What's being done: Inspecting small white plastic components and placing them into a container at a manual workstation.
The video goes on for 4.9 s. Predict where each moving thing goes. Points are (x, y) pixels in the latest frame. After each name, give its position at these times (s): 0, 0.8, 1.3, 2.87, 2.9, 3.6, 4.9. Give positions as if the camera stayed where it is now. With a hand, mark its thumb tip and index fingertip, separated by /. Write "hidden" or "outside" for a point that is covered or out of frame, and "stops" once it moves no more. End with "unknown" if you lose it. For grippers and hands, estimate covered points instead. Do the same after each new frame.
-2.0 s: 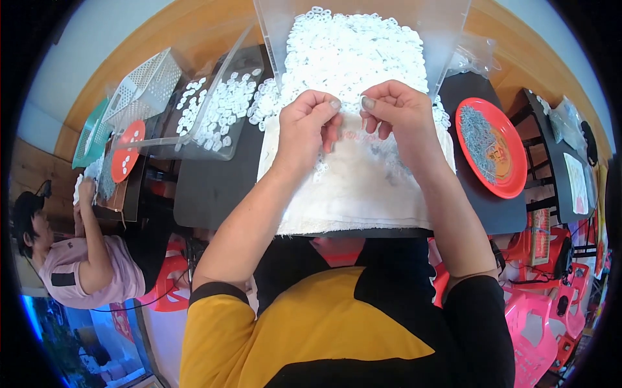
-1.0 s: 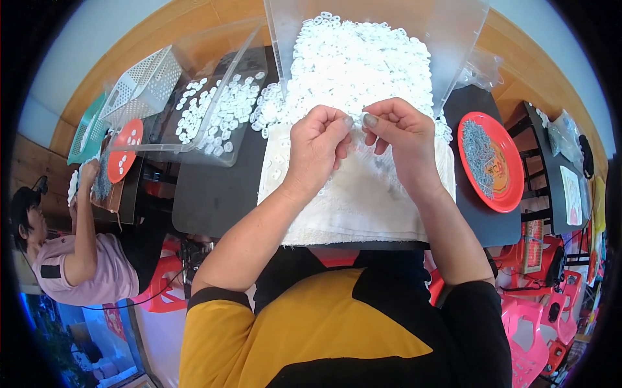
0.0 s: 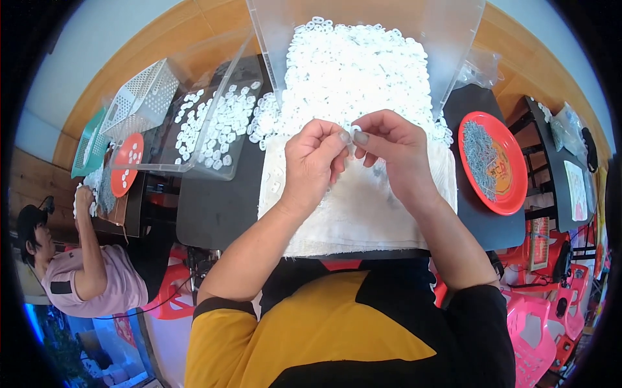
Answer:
small white plastic component: (354, 131) (348, 137) (344, 130) (353, 138) (352, 139) (352, 145) hidden
left hand: (341, 135)/(344, 140) (343, 136)/(344, 142) (336, 129)/(336, 136) (355, 145)/(353, 127) (353, 146)/(352, 127) (358, 158)/(356, 131) (339, 131)/(334, 117)
right hand: (363, 133)/(356, 128) (359, 140)/(358, 136) (367, 130)/(360, 117) (363, 134)/(359, 141) (363, 134)/(359, 142) (362, 135)/(359, 147) (351, 152)/(357, 153)

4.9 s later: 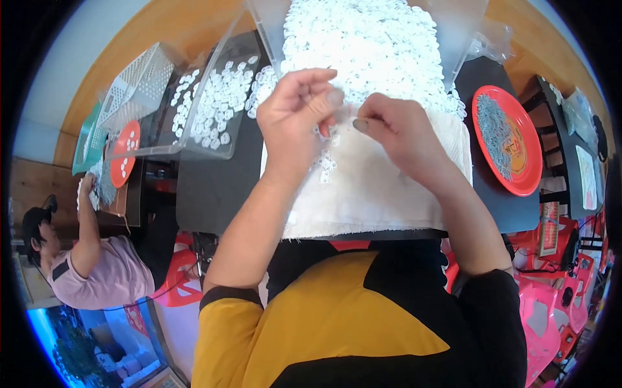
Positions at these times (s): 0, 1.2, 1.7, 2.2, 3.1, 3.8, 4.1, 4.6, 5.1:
thin metal pin: hidden hidden hidden hidden hidden (376, 121) (372, 119) (358, 102) (342, 130)
left hand: (345, 98)/(340, 84) (342, 94)/(346, 87) (374, 128)/(374, 106) (372, 134)/(367, 112) (378, 137)/(382, 131) (369, 128)/(370, 124) (365, 121)/(365, 123) (346, 99)/(348, 113) (327, 129)/(332, 135)
right hand: (360, 122)/(366, 123) (369, 129)/(369, 128) (382, 112)/(385, 122) (374, 114)/(373, 127) (414, 63)/(405, 73) (388, 91)/(388, 97) (384, 97)/(385, 103) (369, 105)/(365, 99) (359, 121)/(353, 117)

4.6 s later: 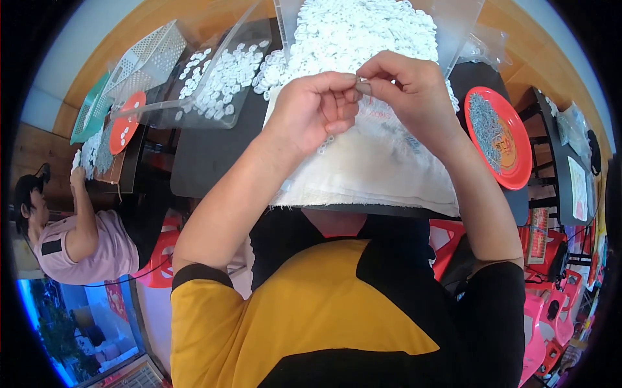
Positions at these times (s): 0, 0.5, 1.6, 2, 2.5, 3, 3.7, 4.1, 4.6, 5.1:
thin metal pin: (359, 81) (342, 104) (366, 82) (368, 81) (360, 88) (362, 89) (363, 95) (361, 97) (347, 80) (353, 82)
left hand: (349, 77)/(349, 90) (329, 103)/(332, 109) (358, 81)/(360, 85) (361, 81)/(361, 83) (357, 87)/(356, 90) (354, 88)/(353, 88) (359, 94)/(360, 96) (359, 94)/(357, 96) (342, 79)/(341, 79) (350, 83)/(349, 82)
right hand: (369, 84)/(365, 79) (358, 97)/(354, 93) (375, 84)/(371, 86) (378, 82)/(375, 85) (365, 89)/(364, 93) (374, 86)/(372, 84) (371, 94)/(371, 99) (363, 93)/(362, 99) (400, 68)/(395, 65) (365, 80)/(367, 80)

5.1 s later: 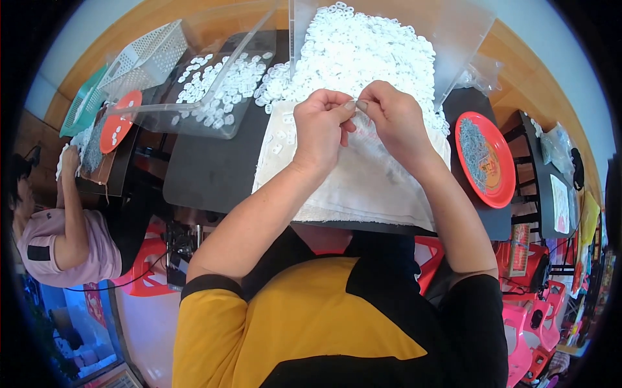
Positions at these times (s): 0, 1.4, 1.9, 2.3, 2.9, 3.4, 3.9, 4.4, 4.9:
small white plastic component: hidden hidden hidden (373, 107) (372, 107) (373, 106) (378, 117) (379, 125) (373, 127)
left hand: (352, 104)/(351, 103) (337, 95)/(337, 95) (337, 97)/(338, 97) (349, 102)/(350, 103) (360, 108)/(359, 108) (368, 112)/(365, 106) (383, 129)/(380, 107) (383, 138)/(383, 118) (385, 140)/(378, 124)
right hand: (367, 102)/(368, 102) (372, 129)/(370, 125) (362, 134)/(361, 129) (380, 110)/(379, 109) (383, 105)/(381, 107) (380, 108)/(377, 108) (388, 113)/(383, 120) (388, 119)/(383, 127) (383, 126)/(378, 130)

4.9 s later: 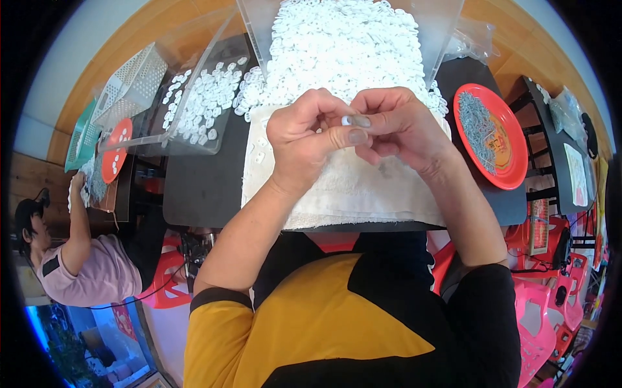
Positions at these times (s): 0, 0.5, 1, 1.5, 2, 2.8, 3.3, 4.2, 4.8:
thin metal pin: hidden hidden hidden (329, 131) (328, 128) (338, 117) (344, 110) (344, 103) (340, 106)
left hand: (363, 134)/(352, 118) (310, 100)/(303, 91) (244, 124)/(240, 120) (317, 130)/(315, 135) (321, 125)/(321, 137) (315, 144)/(311, 142) (342, 111)/(341, 107) (337, 103)/(337, 102) (335, 109)/(334, 108)
right hand: (357, 119)/(354, 124) (358, 103)/(357, 112) (349, 146)/(353, 144) (343, 128)/(344, 124) (341, 129)/(340, 123) (335, 128)/(337, 128) (354, 100)/(354, 102) (357, 103)/(357, 103) (349, 108)/(348, 109)

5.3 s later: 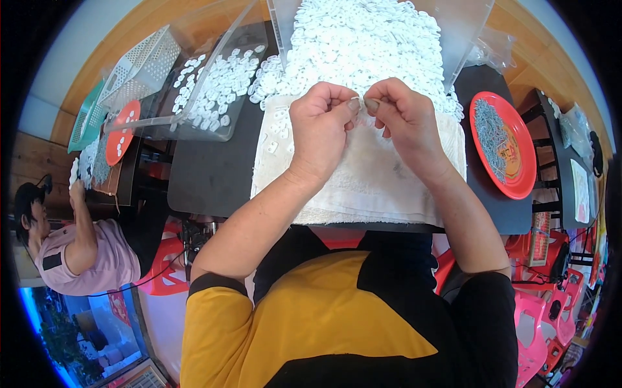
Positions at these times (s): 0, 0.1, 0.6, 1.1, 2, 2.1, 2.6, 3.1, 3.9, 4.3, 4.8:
left hand: (356, 103)/(355, 102) (355, 103)/(354, 102) (356, 101)/(358, 100) (355, 104)/(354, 104) (357, 105)/(358, 106) (355, 104)/(357, 104) (339, 91)/(339, 91) (325, 86)/(325, 86) (326, 84)/(325, 83) (333, 87)/(333, 87) (348, 94)/(347, 93)
right hand: (373, 103)/(369, 102) (373, 104)/(369, 103) (375, 102)/(371, 102) (364, 103)/(362, 105) (368, 108)/(368, 108) (367, 106)/(367, 106) (379, 55)/(380, 48) (376, 101)/(372, 94) (357, 124)/(360, 121) (362, 136)/(368, 130) (378, 92)/(373, 89)

